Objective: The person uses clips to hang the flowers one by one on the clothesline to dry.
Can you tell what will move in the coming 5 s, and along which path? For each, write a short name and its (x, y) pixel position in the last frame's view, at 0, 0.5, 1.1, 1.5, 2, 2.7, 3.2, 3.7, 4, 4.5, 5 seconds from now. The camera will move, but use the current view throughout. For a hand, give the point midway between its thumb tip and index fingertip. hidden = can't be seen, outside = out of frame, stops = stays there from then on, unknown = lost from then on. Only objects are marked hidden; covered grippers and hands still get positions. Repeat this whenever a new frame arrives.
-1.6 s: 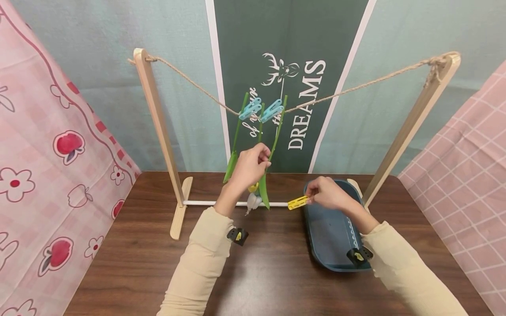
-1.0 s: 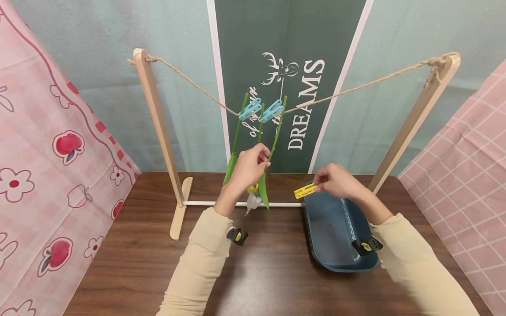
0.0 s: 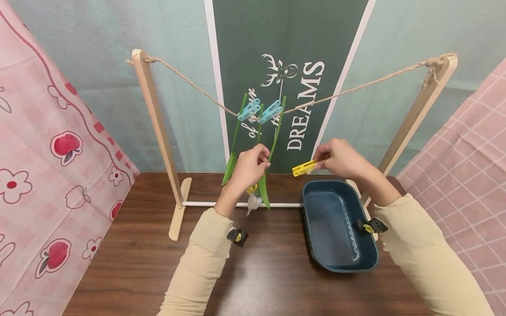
yellow clothespin: (304, 169) (303, 159) (303, 147) (302, 139) (303, 127) (301, 117) (300, 109) (299, 103) (299, 104) (298, 108) (297, 110)
right hand: (321, 166) (321, 156) (322, 144) (322, 136) (323, 122) (321, 113) (319, 104) (319, 97) (319, 97) (317, 100) (316, 103)

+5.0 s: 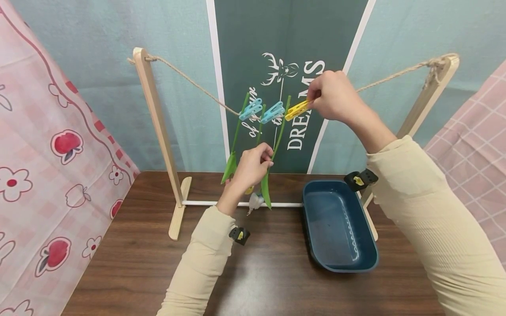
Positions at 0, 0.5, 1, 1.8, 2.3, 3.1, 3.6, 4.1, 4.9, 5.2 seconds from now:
white tulip with green stem: (272, 157) (273, 157) (273, 158) (273, 158) (273, 158) (274, 158) (280, 150) stops
right hand: (317, 102) (315, 105) (314, 107) (315, 107) (315, 108) (313, 108) (311, 102) (317, 108) (320, 129) (320, 136)

